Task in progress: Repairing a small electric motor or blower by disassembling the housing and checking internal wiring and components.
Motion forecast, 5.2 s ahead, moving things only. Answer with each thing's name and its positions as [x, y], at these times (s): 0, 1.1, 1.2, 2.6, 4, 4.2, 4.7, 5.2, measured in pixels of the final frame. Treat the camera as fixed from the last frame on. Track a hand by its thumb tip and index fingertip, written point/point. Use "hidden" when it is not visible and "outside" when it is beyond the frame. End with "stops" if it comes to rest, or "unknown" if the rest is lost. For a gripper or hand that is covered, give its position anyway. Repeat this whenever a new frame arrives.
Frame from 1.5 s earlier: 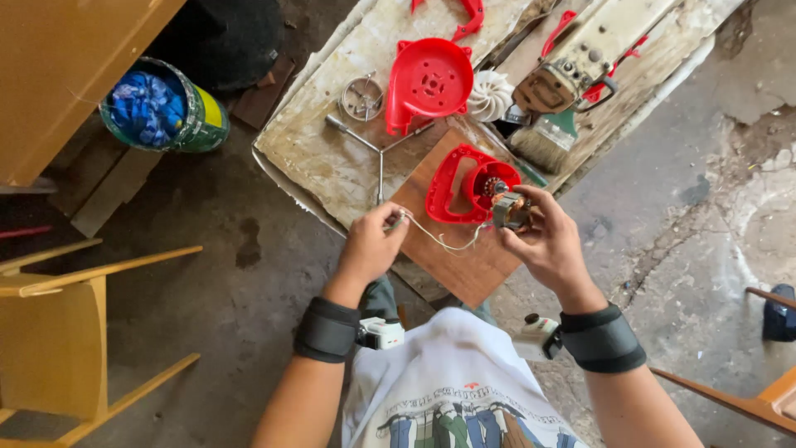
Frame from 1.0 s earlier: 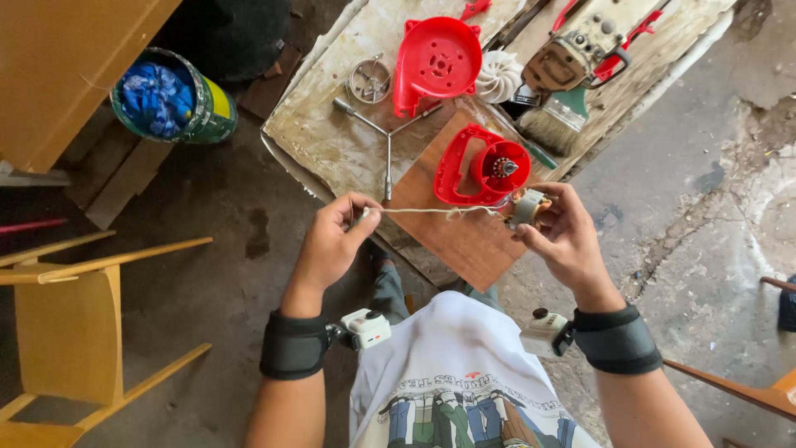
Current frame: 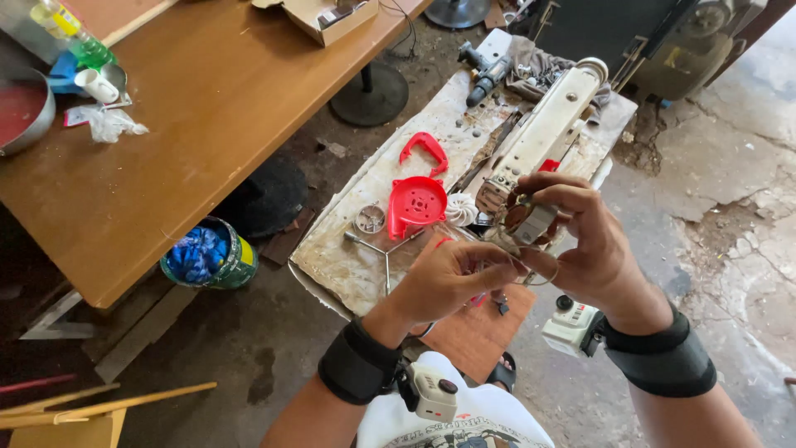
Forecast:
motor stator with white wires: [529, 219] [575, 224] [569, 233] [455, 313] [452, 319] [452, 324] [457, 320] [457, 317]
green-handled paintbrush: [506, 222] [506, 222] [506, 222] [506, 222] [568, 266] [544, 275] [566, 300] [556, 300]
left hand: [511, 274]/[520, 278] [407, 290]/[417, 267] [392, 262]/[393, 236] [394, 310]/[390, 310] [414, 287]/[400, 274] [423, 281]/[407, 276] [386, 297]/[398, 284] [389, 325]/[390, 323]
right hand: [513, 255]/[541, 196] [566, 253]/[601, 211] [560, 266]/[596, 221] [504, 274]/[510, 272] [557, 279]/[556, 266] [534, 289]/[538, 272] [550, 310]/[556, 303] [541, 310]/[546, 301]

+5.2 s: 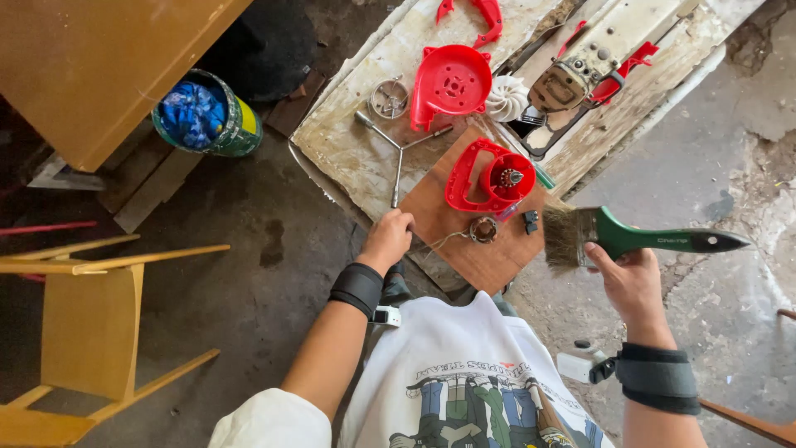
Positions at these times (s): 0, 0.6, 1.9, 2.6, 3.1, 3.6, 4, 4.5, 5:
red motor housing with handle and rotor: [491, 178] [483, 175] [408, 184] [342, 224] [331, 219] [318, 222] [357, 177] [407, 189] [458, 274]
green-handled paintbrush: [609, 236] [608, 248] [495, 201] [481, 180] stops
green-handled screwdriver: [534, 168] [534, 168] [534, 168] [534, 168] [531, 162] [568, 164] [554, 213] [537, 255] [605, 267]
left hand: [409, 230]/[411, 228] [455, 181]/[431, 163] [371, 158]/[388, 167] [282, 215]/[305, 203] [264, 230]/[290, 217] [274, 235]/[295, 221] [329, 186]/[346, 191] [354, 176]/[380, 183] [401, 270]/[426, 250]
right hand: [590, 245]/[598, 236] [595, 256]/[597, 250] [511, 214]/[510, 193] [485, 182]/[480, 187] [551, 166]/[553, 155] [570, 176]/[571, 158] [579, 237]/[573, 208] [552, 278]/[548, 240] [605, 291]/[602, 254]

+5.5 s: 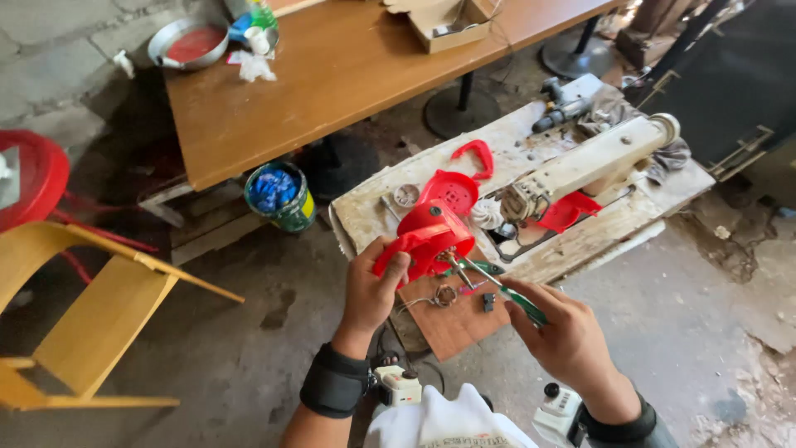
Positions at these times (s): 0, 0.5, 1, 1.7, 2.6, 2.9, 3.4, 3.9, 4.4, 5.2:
red motor housing with handle and rotor: [425, 244] [417, 187] [412, 164] [423, 156] [445, 164] [437, 159] [401, 171] [328, 191] [229, 285] [230, 272]
green-handled screwdriver: [500, 287] [496, 267] [458, 230] [510, 213] [532, 237] [533, 239] [532, 269] [471, 277] [417, 294] [380, 292]
left hand: [406, 256]/[411, 258] [368, 186]/[385, 202] [344, 151]/[374, 171] [363, 158]/[394, 171] [382, 168]/[406, 183] [387, 163]/[404, 179] [350, 179]/[374, 191] [288, 199]/[309, 209] [191, 292]/[211, 299] [194, 280]/[212, 287]
right hand: [509, 310]/[505, 282] [511, 296]/[506, 263] [464, 252]/[468, 224] [517, 241]/[519, 212] [532, 264]/[530, 232] [542, 271]/[538, 240] [550, 301]/[551, 273] [471, 290]/[468, 275] [426, 301]/[429, 293] [394, 305]/[398, 304]

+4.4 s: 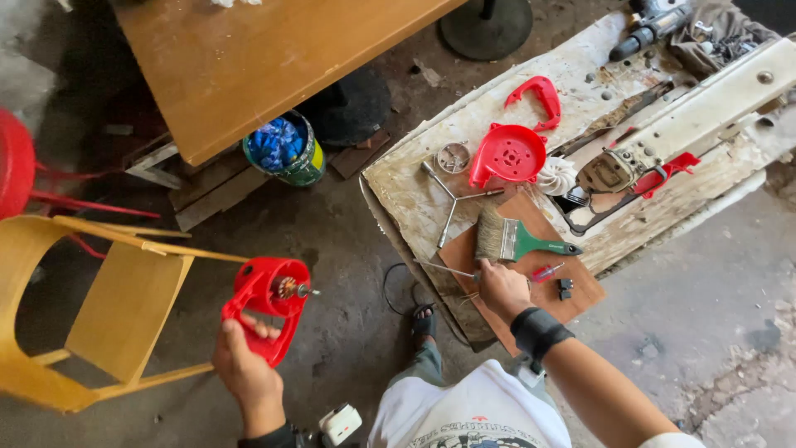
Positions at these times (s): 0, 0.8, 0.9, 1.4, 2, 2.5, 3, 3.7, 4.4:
red motor housing with handle and rotor: [269, 304] [265, 286] [264, 292] [327, 259] [522, 193] [635, 191] [590, 175] [647, 197] [627, 197]
green-handled screwdriver: [473, 275] [439, 282] [431, 277] [482, 265] [666, 321] [696, 309] outside outside [793, 360]
left hand: [227, 322]/[251, 323] [226, 303]/[248, 305] [225, 306]/[249, 306] [274, 283]/[301, 279] [451, 235]/[476, 227] [569, 226]/[580, 219] [483, 202]/[531, 211] [528, 233]/[578, 239] [499, 207]/[567, 228]
right hand: [479, 279]/[482, 269] [449, 292]/[453, 289] [439, 290]/[440, 283] [498, 286]/[493, 263] [686, 353]/[688, 311] [705, 351]/[715, 308] outside [776, 424]/outside [760, 432]/outside

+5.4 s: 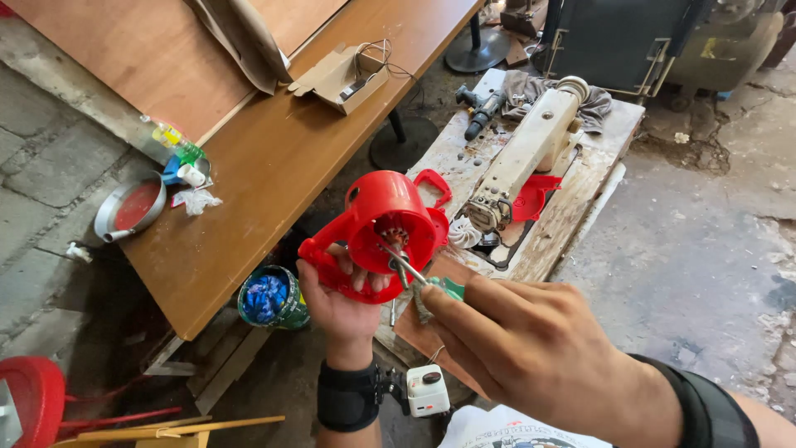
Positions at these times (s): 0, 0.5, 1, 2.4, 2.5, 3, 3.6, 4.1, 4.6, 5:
red motor housing with handle and rotor: [378, 234] [386, 234] [379, 217] [379, 245] [379, 245] [373, 242] [382, 247] [384, 244] [388, 249] [381, 251]
green-handled screwdriver: [424, 281] [433, 276] [458, 238] [453, 224] [452, 226] [463, 231] [453, 234] [450, 228] [461, 234] [468, 246]
left hand: [296, 266]/[346, 265] [306, 258]/[354, 256] [353, 252]/[377, 250] [318, 237]/[355, 247] [317, 234]/[353, 243] [305, 234]/[342, 237] [317, 235]/[357, 241] [324, 237]/[360, 244] [324, 240]/[361, 247] [322, 244]/[358, 251]
right hand: [440, 349]/[430, 294] [446, 336]/[438, 290] [478, 262]/[467, 230] [466, 248]/[463, 228] [465, 252]/[462, 231] [485, 261]/[475, 240] [478, 269]/[465, 232] [489, 270]/[458, 231] [506, 278]/[467, 234] [500, 282]/[483, 248]

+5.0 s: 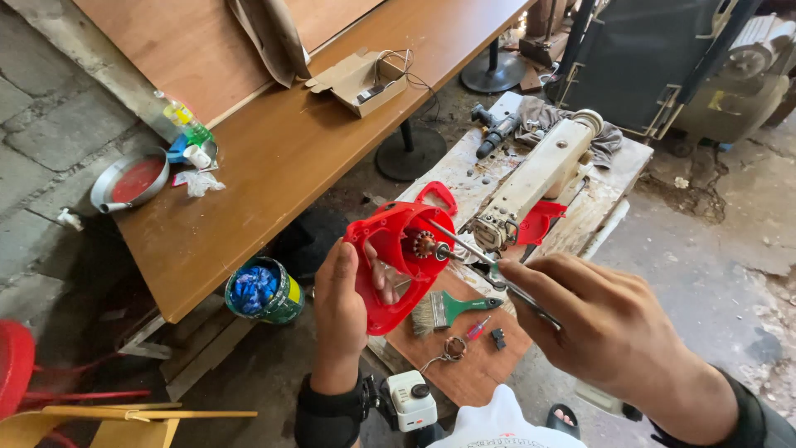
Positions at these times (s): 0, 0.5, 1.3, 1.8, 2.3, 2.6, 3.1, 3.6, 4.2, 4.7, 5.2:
red motor housing with handle and rotor: [397, 259] [396, 264] [433, 238] [496, 239] [508, 247] [484, 237] [452, 230] [450, 228] [462, 230] stops
green-handled screwdriver: [491, 264] [481, 258] [526, 270] [592, 294] [594, 306] [585, 315] [585, 308] [581, 311] [579, 312] [582, 313] [592, 316]
left hand: [338, 246]/[373, 256] [338, 240]/[373, 254] [410, 263]/[418, 274] [483, 270]/[482, 277] [503, 280]/[481, 301] [476, 266]/[468, 289] [434, 260]/[442, 281] [428, 261]/[444, 269] [439, 263]/[451, 276] stops
right hand: [520, 303]/[507, 268] [511, 294]/[496, 263] [535, 295]/[548, 273] [598, 319]/[607, 294] [600, 337]/[599, 309] [601, 345]/[599, 315] [600, 341]/[597, 310] [597, 341]/[592, 310] [595, 343]/[587, 310] [596, 342]/[591, 311] [602, 345]/[599, 314]

